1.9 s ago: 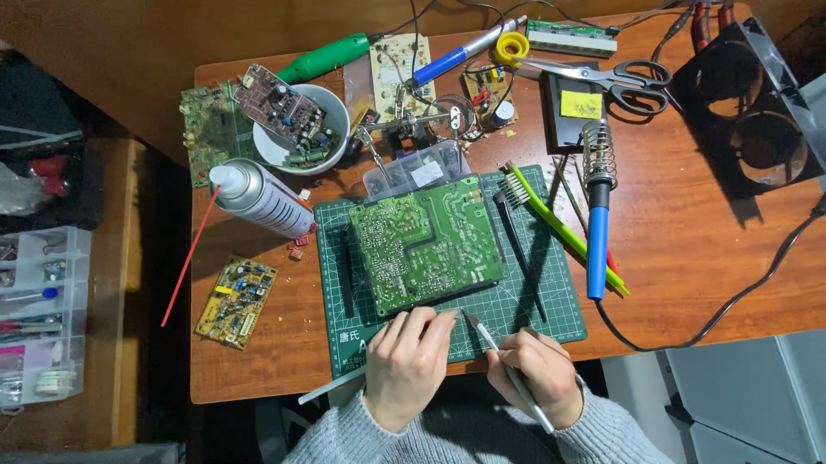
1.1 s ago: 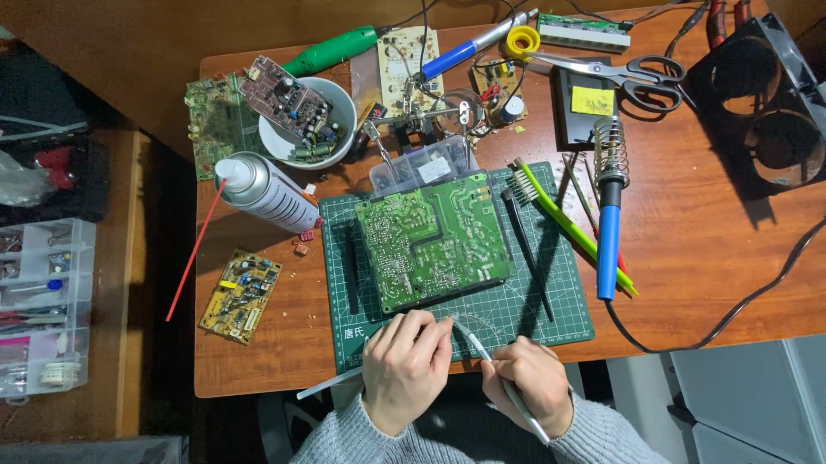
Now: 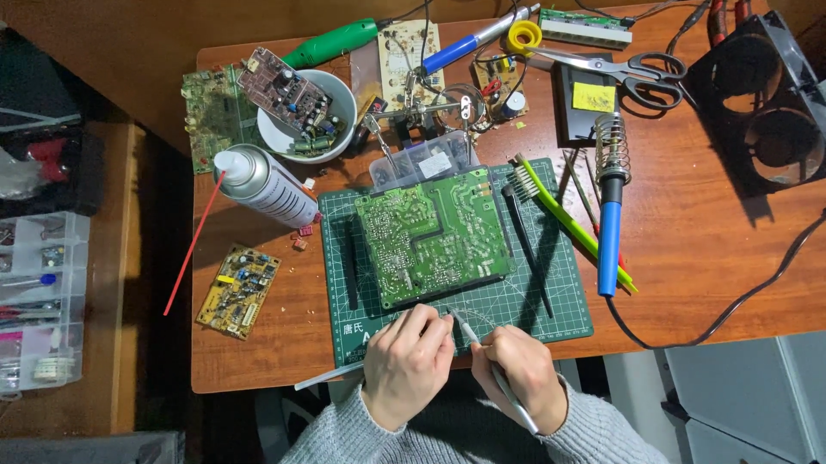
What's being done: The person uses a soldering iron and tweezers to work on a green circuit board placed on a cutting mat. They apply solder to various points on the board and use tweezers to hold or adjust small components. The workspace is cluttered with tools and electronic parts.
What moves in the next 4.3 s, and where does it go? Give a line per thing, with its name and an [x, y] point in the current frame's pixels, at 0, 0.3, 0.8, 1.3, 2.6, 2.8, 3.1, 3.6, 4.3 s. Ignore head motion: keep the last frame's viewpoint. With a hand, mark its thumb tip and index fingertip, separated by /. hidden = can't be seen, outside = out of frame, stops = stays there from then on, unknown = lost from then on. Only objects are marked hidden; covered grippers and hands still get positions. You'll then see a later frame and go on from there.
silver craft knife: [496, 371] [494, 371] [506, 370] [522, 367] [489, 372] [496, 369] [498, 380] stops
right hand: [475, 345]/[490, 368] [473, 339]/[489, 361] [486, 345]/[502, 363] [501, 338]/[521, 362] [471, 346]/[487, 367] [475, 342]/[487, 361] [476, 355]/[490, 373] [477, 355]/[491, 373] [473, 349]/[488, 370]

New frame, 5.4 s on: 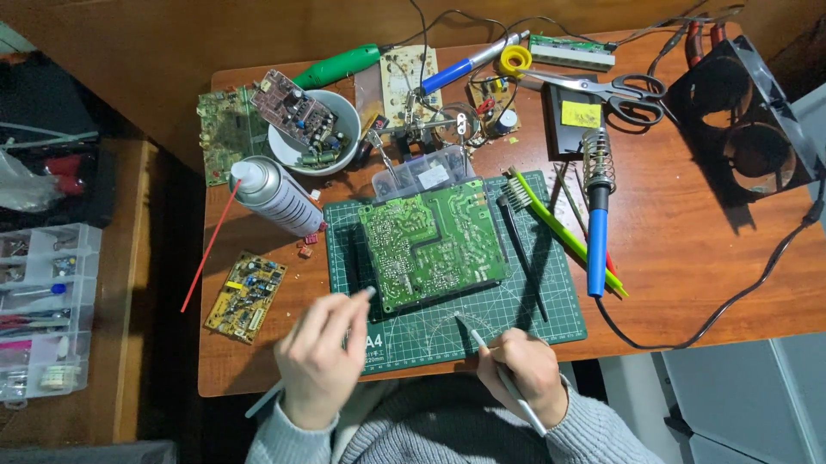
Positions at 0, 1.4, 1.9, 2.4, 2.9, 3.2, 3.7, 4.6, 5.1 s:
silver craft knife: [502, 375] [507, 357] [494, 345] [486, 343] [523, 343] [540, 309] [536, 292] [530, 273] [530, 273]
translucent glue stick: [279, 387] [281, 355] [283, 355] [289, 337] stops
blue-handled soldering iron: [599, 213] [599, 213] [599, 213] [599, 213] [599, 213] [599, 213] [599, 213] [630, 311] [511, 301]
left hand: [366, 307]/[364, 296] [355, 283]/[356, 259] [362, 287]/[360, 266] [365, 287]/[361, 267] [365, 289]/[359, 268] [366, 291]/[360, 271] [365, 292]/[357, 273] [368, 285]/[361, 265] [398, 288]/[384, 262]
right hand: [482, 347]/[498, 367] [483, 335]/[502, 354] [467, 313]/[485, 333] [462, 312]/[473, 330] [496, 324]/[509, 331] [532, 308]/[526, 279] [506, 344]/[534, 255] [653, 337]/[639, 319] [491, 304]/[505, 284]

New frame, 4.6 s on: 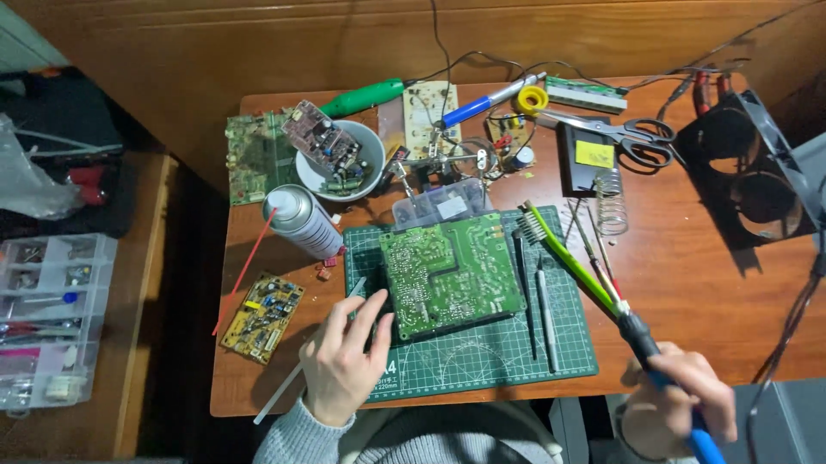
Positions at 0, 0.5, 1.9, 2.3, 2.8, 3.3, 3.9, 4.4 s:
blue-handled soldering iron: [649, 354] [530, 337] [524, 350] stops
left hand: [388, 313]/[383, 294] [419, 318]/[407, 292] [428, 325]/[415, 294] [431, 328]/[415, 297] stops
right hand: [674, 383]/[659, 363] [511, 339]/[524, 320] [513, 339]/[521, 346] [513, 339]/[524, 349] stops

